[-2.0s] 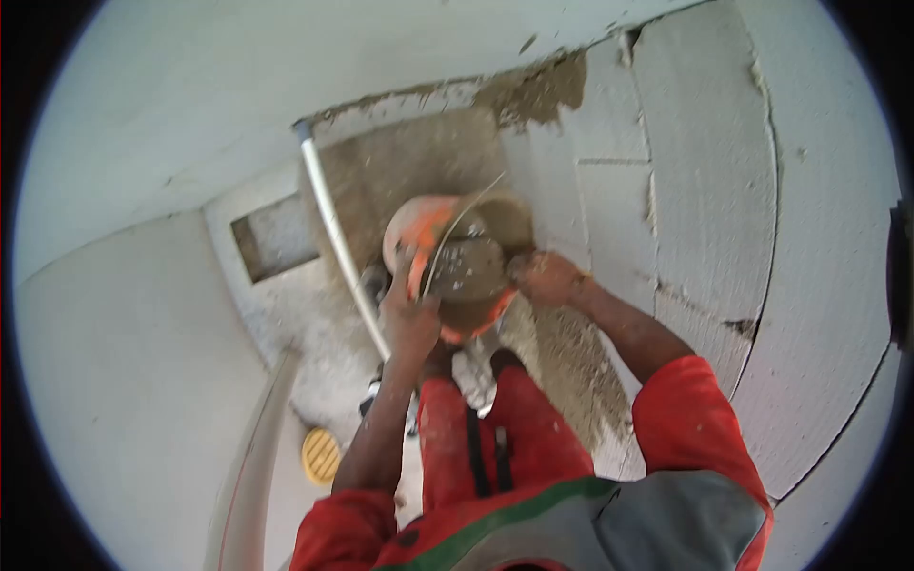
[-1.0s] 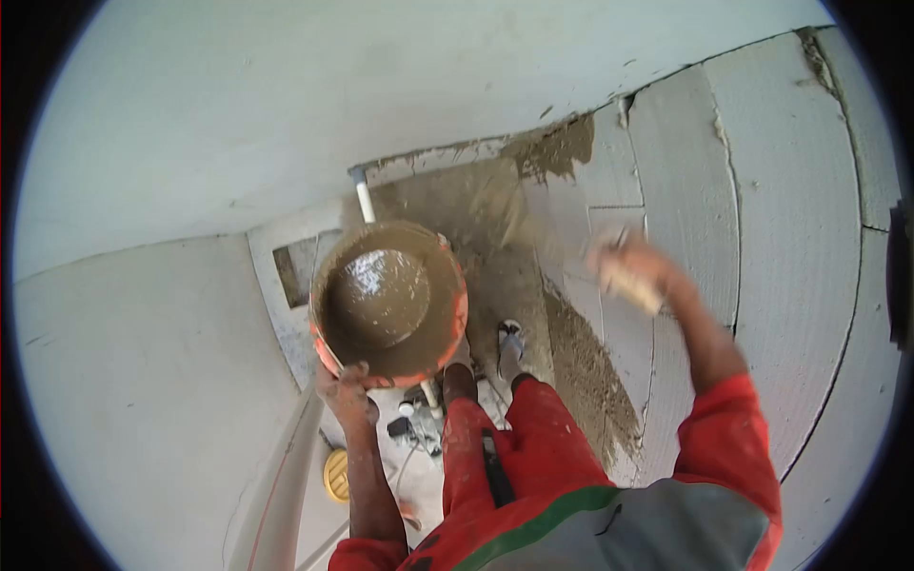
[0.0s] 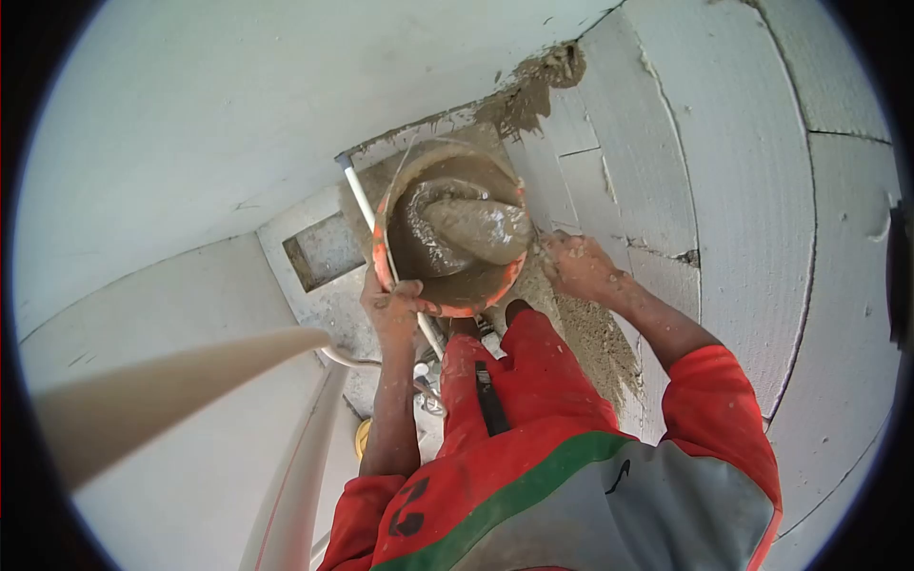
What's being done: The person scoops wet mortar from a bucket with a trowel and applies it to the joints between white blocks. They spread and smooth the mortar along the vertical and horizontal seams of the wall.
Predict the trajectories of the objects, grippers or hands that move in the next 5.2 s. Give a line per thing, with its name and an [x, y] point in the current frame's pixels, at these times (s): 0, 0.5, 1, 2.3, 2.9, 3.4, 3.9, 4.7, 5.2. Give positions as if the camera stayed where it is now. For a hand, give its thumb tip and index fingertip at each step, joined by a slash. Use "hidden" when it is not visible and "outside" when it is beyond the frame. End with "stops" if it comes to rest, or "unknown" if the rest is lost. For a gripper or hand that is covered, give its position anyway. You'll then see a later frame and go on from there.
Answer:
orange mortar bucket: [451, 228] [360, 266] [381, 270] [370, 268] [416, 246] [348, 277] [436, 262] [337, 305] [420, 276]
wooden-handled trowel: [504, 236] [518, 158] [460, 234] [558, 215] [496, 259] [674, 77] [502, 233] [641, 84] [509, 227]
left hand: [409, 286]/[399, 256] [336, 329]/[316, 304] [340, 326]/[326, 295] [332, 324]/[315, 286] [354, 301]/[365, 296] [314, 340]/[291, 297] [384, 312]/[361, 258] [309, 363]/[282, 316] [371, 325]/[348, 280]
right hand: [550, 268]/[548, 243] [549, 166]/[550, 169] [502, 260]/[492, 245] [607, 242]/[609, 224] [557, 305]/[559, 259] [717, 122]/[717, 119] [541, 270]/[532, 241] [667, 121]/[670, 121] [557, 269]/[543, 240]

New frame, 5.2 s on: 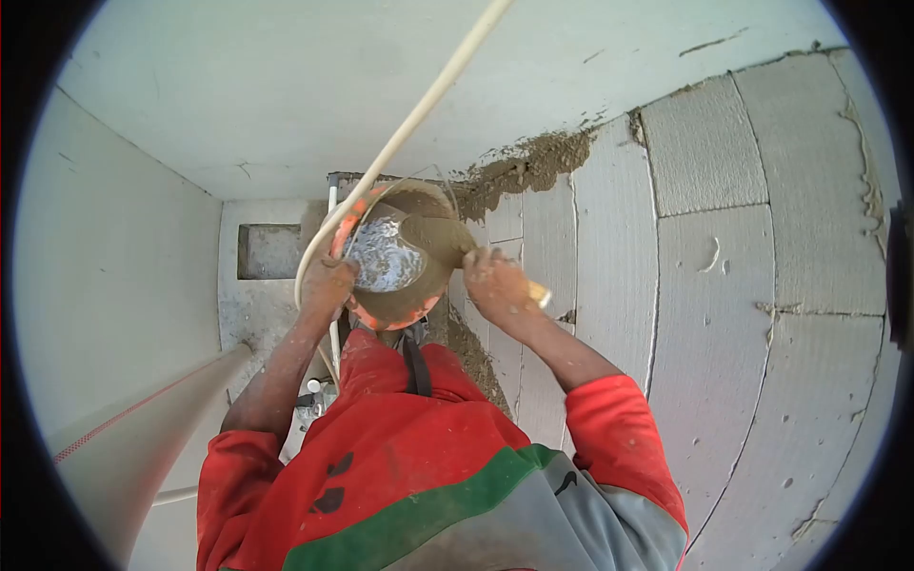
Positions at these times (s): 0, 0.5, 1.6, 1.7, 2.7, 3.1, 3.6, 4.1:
orange mortar bucket: [396, 254] [396, 246] [421, 264] [418, 262] [347, 258] [415, 274] [402, 274] [299, 269]
wooden-handled trowel: [457, 248] [457, 280] [446, 281] [455, 289] [722, 212] [448, 281] [498, 309] [697, 139]
left hand: [353, 270]/[344, 240] [342, 265]/[335, 227] [371, 275]/[371, 226] [372, 262]/[372, 214] [290, 279]/[285, 233] [356, 279]/[360, 230] [343, 301]/[331, 250] [237, 315]/[225, 262]
right hand: [478, 284]/[475, 264] [491, 318]/[497, 290] [471, 312]/[477, 295] [485, 312]/[493, 294] [747, 253]/[747, 254] [469, 316]/[471, 297] [524, 345]/[532, 318] [703, 176]/[707, 185]

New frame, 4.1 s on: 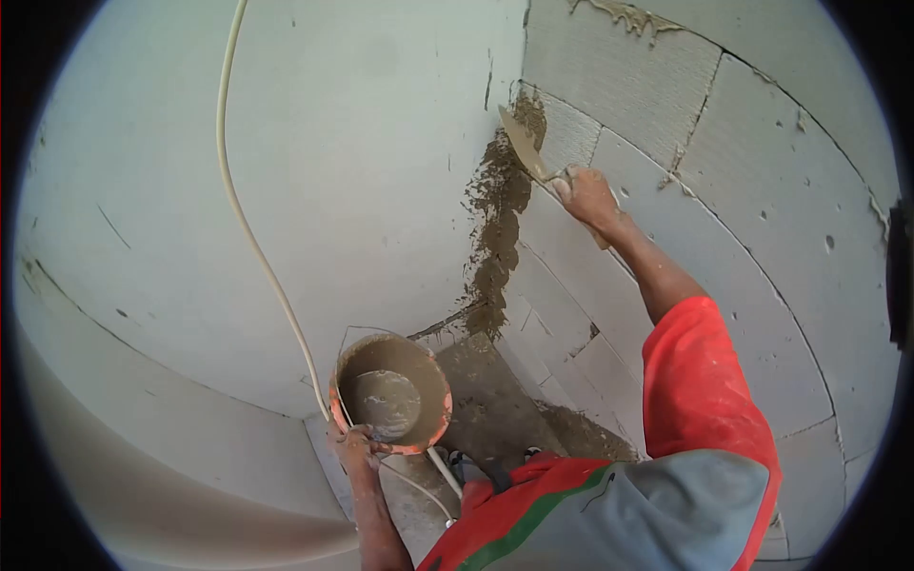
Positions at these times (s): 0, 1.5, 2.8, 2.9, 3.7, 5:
wooden-handled trowel: [538, 168] [517, 202] [454, 342] [441, 323] [455, 354] [485, 332]
left hand: [364, 436]/[343, 411] [352, 419]/[334, 393] [348, 414]/[334, 389] [342, 420]/[326, 392] [369, 400]/[356, 374] [351, 415]/[335, 393]
right hand: [557, 183]/[569, 182] [563, 194]/[565, 198] [505, 339]/[499, 317] [500, 313]/[493, 292] [490, 362]/[474, 345] [500, 337]/[508, 339]

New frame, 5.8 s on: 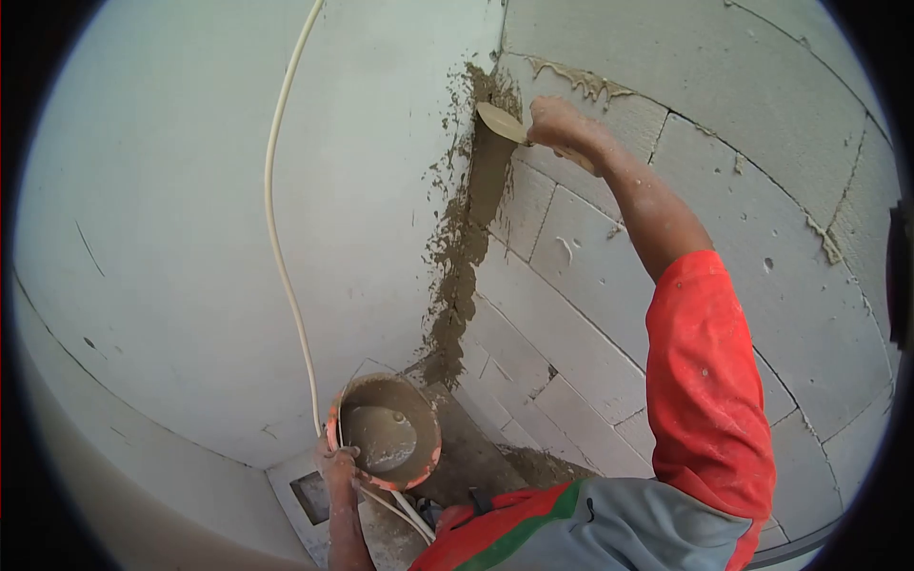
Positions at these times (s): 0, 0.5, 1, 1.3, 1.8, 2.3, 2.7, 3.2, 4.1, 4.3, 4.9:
orange mortar bucket: [384, 431] [351, 445] [317, 474] [343, 449] [387, 415] [349, 428] [338, 455] [367, 446] [356, 456] [344, 462] [331, 469]
wooden-handled trowel: [517, 131] [469, 182] [478, 211] [438, 372] [434, 405] [422, 359] [484, 147] [492, 230] [534, 12] [528, 33] [515, 37]
left hand: [352, 453]/[338, 428] [319, 476]/[299, 452] [294, 503]/[270, 479] [318, 474]/[303, 458] [353, 429]/[335, 409] [321, 464]/[294, 437] [314, 487]/[287, 464] [337, 472]/[321, 452] [327, 479]/[296, 460] [317, 483]/[287, 469] [308, 485]/[286, 470]
right hand: [543, 132]/[540, 130] [513, 170]/[518, 158] [501, 230]/[498, 230] [476, 377]/[466, 364] [464, 415]/[466, 403] [471, 349]/[465, 327] [492, 176]/[489, 178] [508, 227]/[509, 221] [561, 12]/[554, 5] [563, 35]/[565, 31] [530, 59]/[530, 64]

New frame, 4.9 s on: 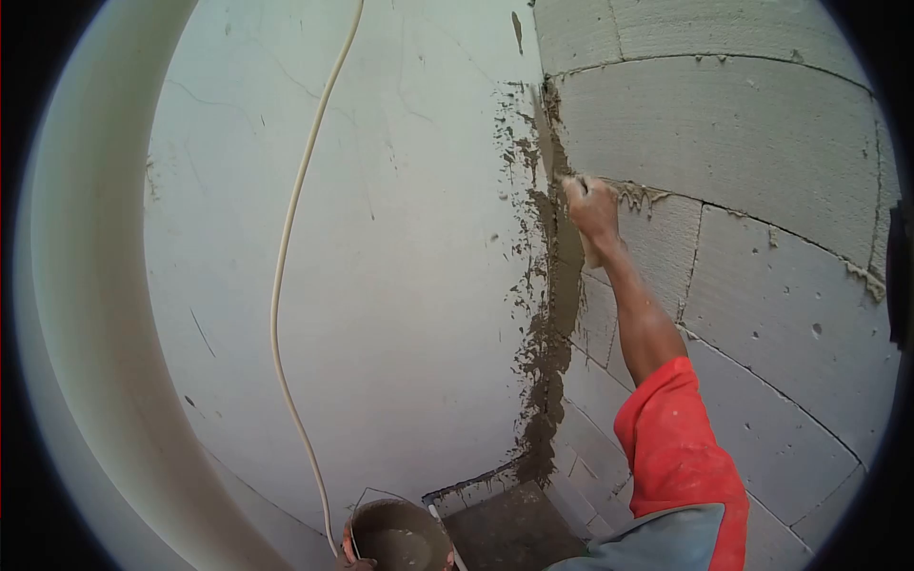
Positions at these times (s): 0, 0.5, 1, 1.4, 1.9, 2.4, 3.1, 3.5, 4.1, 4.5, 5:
orange mortar bucket: [398, 540] [439, 520] [464, 500] [422, 509] [412, 521] [462, 501] [431, 504] [422, 520] [438, 515] [438, 521] [427, 521]
wooden-handled trowel: [554, 166] [503, 494] [513, 496] [490, 435] [515, 362] [494, 505] [482, 405] [532, 371] [560, 299] [565, 132] [563, 122]
left hand: [373, 548]/[357, 534] [409, 533]/[402, 516] [429, 507]/[419, 491] [386, 528]/[374, 510] [380, 536]/[366, 516] [426, 508]/[414, 487] [396, 519]/[383, 499] [387, 531]/[376, 512] [403, 525]/[394, 505] [408, 532]/[395, 515] [394, 534]/[384, 515]
right hand: [570, 185]/[573, 187] [528, 493]/[518, 483] [545, 501]/[547, 488] [533, 428]/[533, 410] [535, 370]/[539, 371] [521, 502]/[517, 497] [522, 398]/[527, 388] [544, 383]/[549, 387] [570, 293]/[567, 285] [567, 105]/[559, 99] [587, 114]/[586, 109]

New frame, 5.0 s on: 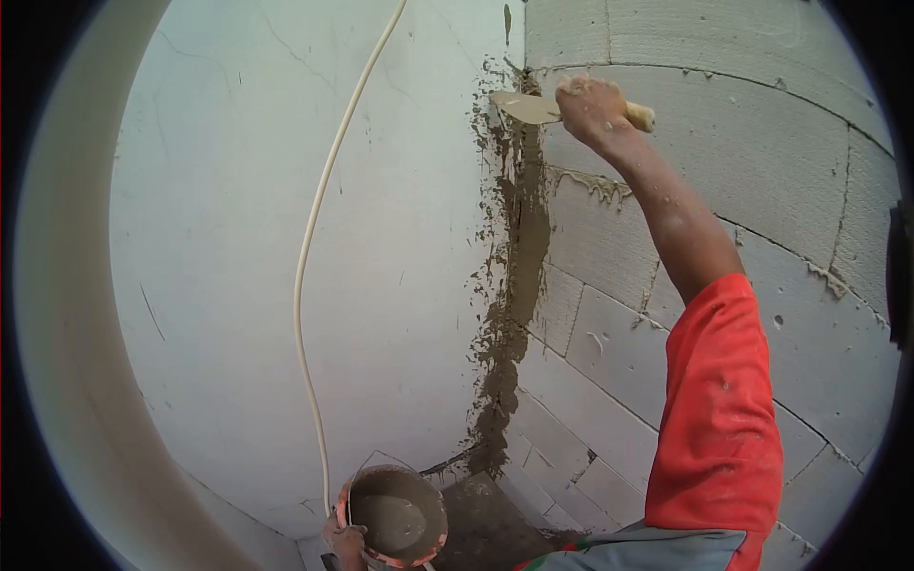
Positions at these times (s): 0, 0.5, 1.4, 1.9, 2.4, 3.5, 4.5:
orange mortar bucket: [391, 515] [372, 518] [440, 495] [423, 500] [409, 514] [403, 520] [444, 503]
wooden-handled trowel: [547, 111] [505, 155] [469, 488] [480, 485] [529, 438] [508, 467] [482, 510]
left hand: [359, 531]/[346, 511] [340, 533]/[325, 512] [407, 497]/[394, 473] [390, 513]/[376, 493] [378, 519]/[362, 498] [372, 530]/[355, 514] [409, 510]/[399, 496]
right hand: [572, 106]/[571, 102] [542, 157]/[543, 162] [488, 488]/[485, 482] [515, 490]/[515, 473] [553, 442]/[558, 435] [524, 465]/[528, 468] [509, 524]/[512, 515]

